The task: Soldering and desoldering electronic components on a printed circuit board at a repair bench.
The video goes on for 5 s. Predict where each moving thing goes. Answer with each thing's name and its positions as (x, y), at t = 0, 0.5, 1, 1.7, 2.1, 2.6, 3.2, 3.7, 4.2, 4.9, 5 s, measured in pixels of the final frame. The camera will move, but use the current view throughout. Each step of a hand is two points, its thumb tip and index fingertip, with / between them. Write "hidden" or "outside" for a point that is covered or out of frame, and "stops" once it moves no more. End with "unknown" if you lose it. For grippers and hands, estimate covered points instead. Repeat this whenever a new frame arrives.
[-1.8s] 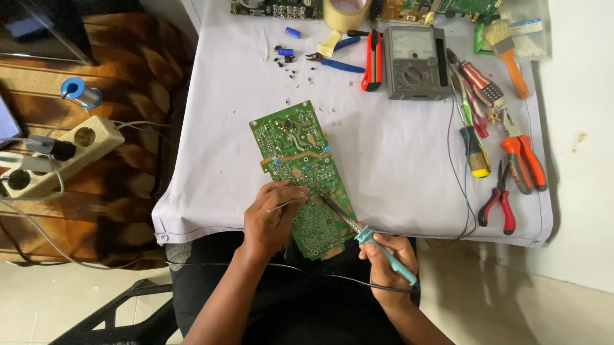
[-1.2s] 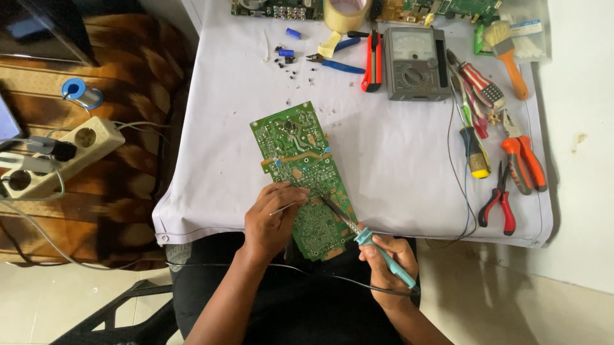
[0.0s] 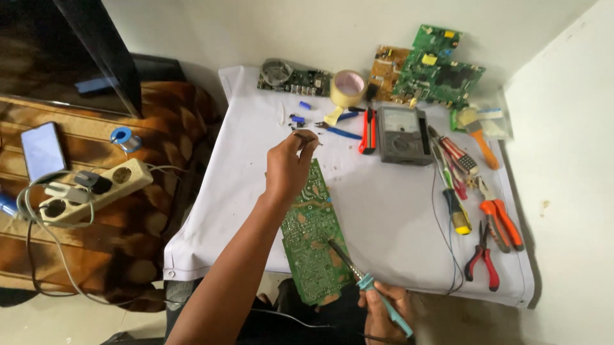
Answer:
teal soldering iron: (368, 285) (366, 284) (365, 283) (365, 284) (365, 284) (375, 298) (360, 330) (382, 301) (367, 292) (371, 277) (367, 270)
metal tweezers: (305, 138) (301, 122) (305, 119) (307, 117) (309, 115) (244, 170) (221, 273) (260, 271) (255, 243) (259, 249) (257, 248)
left hand: (313, 142)/(314, 140) (315, 130)/(314, 127) (314, 125)/(317, 124) (317, 125)/(318, 123) (318, 125)/(319, 121) (262, 173)/(257, 165) (242, 272)/(232, 270) (281, 267)/(279, 261) (283, 241)/(279, 236) (281, 250)/(277, 245) (281, 251)/(277, 245)
right hand: (372, 292)/(375, 284) (371, 288)/(375, 282) (370, 288)/(372, 284) (370, 289)/(372, 286) (369, 290)/(371, 287) (389, 312)/(386, 302) outside/(373, 335) (390, 309)/(394, 306) (374, 296)/(376, 295) (379, 278)/(382, 280) (375, 272)/(378, 274)

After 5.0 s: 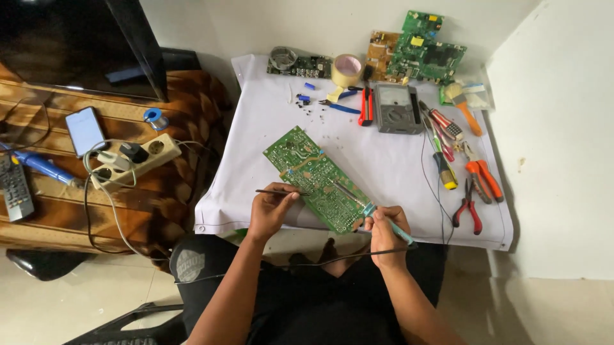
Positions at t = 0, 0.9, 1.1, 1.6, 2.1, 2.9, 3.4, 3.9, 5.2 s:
large green circuit board: (316, 180) (320, 172) (314, 174) (312, 172) (320, 167) (328, 169) stops
teal soldering iron: (370, 211) (385, 206) (386, 202) (385, 202) (394, 215) (378, 214) (362, 212) (357, 214) (352, 213)
metal tweezers: (279, 193) (259, 174) (250, 165) (262, 140) (266, 189) (259, 201) (280, 194) (279, 187) (284, 186)
left hand: (299, 194)/(295, 190) (263, 173)/(272, 166) (256, 162)/(266, 160) (269, 137)/(281, 139) (270, 187)/(276, 184) (271, 193)/(280, 191) (296, 187)/(296, 182) (297, 183)/(294, 182) (300, 180)/(299, 180)
right hand: (377, 211)/(379, 214) (394, 210)/(394, 209) (394, 206)/(393, 206) (395, 203)/(393, 205) (405, 216)/(404, 223) (386, 214)/(389, 215) (365, 215)/(369, 216) (359, 216)/(364, 217) (354, 215)/(356, 215)

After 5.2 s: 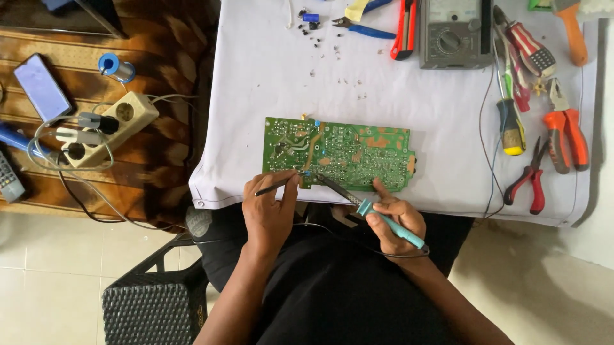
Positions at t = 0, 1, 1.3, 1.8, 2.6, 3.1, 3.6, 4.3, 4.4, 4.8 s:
teal soldering iron: (366, 209) (367, 209) (366, 209) (366, 208) (367, 204) (367, 207) (385, 208) (428, 225) (425, 234) (399, 266)
metal tweezers: (276, 186) (275, 186) (275, 186) (274, 184) (270, 184) (266, 186) (256, 169) (295, 46) (291, 43) (232, 107)
small blue disc capacitor: (308, 174) (308, 174) (308, 174) (308, 174) (301, 175) (299, 175) (291, 155) (337, 79) stops
left hand: (298, 176)/(296, 175) (295, 176)/(294, 176) (296, 176)/(294, 175) (296, 176)/(295, 175) (296, 175)/(293, 173) (291, 176)/(289, 175) (282, 162)/(284, 160) (311, 48)/(314, 51) (310, 46)/(312, 48) (244, 110)/(252, 92)
right hand: (368, 214)/(372, 212) (369, 214)/(373, 211) (368, 214)/(374, 211) (369, 213)/(374, 210) (371, 210)/(374, 207) (372, 210)/(373, 208) (392, 214)/(395, 212) (445, 227)/(423, 213) (440, 244)/(431, 237) (409, 273)/(406, 266)

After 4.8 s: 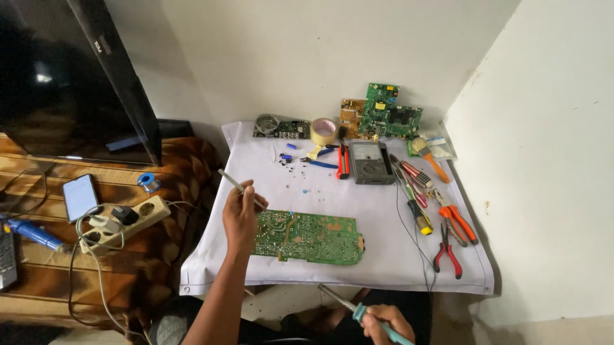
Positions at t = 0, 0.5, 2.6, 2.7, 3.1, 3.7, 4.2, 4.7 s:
teal soldering iron: (361, 313) (395, 302) hidden (376, 226) (388, 218) (381, 214) (381, 216) (384, 218)
metal tweezers: (242, 189) (241, 244) hidden hidden (235, 216) (246, 214) (245, 215) (251, 204)
left hand: (250, 189)/(254, 183) (244, 260)/(254, 253) unknown
right hand: (369, 316)/(367, 314) (398, 317)/(400, 308) unknown

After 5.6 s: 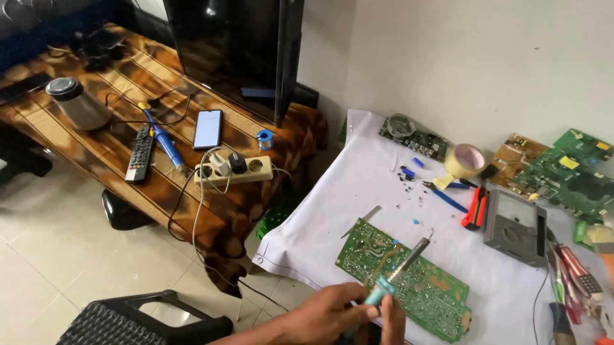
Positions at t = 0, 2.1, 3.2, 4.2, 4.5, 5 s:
teal soldering iron: (384, 287) (384, 144) stops
red multimeter probe: hidden hidden hidden hidden outside (362, 270)
left hand: (373, 308)/(367, 310) (363, 172)/(353, 147) (404, 284)/(406, 265) outside outside (370, 281)/(373, 293)
right hand: (374, 314)/(388, 293) outside outside outside outside outside

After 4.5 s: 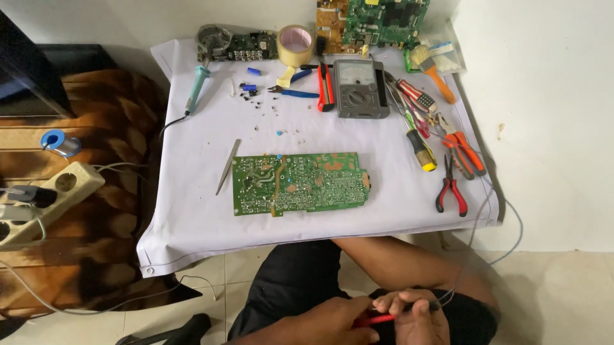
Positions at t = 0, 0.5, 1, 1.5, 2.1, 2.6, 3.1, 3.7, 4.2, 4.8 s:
red multimeter probe: (377, 319) (236, 223) (238, 229) (254, 209) (264, 206) (282, 215) (279, 214) stops
black multimeter probe: (422, 308) (396, 262) (373, 222) (353, 186) (338, 194) (336, 197) (331, 198) (332, 196) (327, 197) (325, 198)
left hand: (376, 337)/(380, 311) (249, 227)/(261, 235) (259, 212)/(261, 193) (269, 192)/(270, 178) (279, 185)/(281, 174) (297, 200)/(299, 190) (295, 199)/(293, 193) (292, 197)/(293, 193) stops
right hand: (422, 306)/(404, 296) (528, 338)/(512, 325) unknown

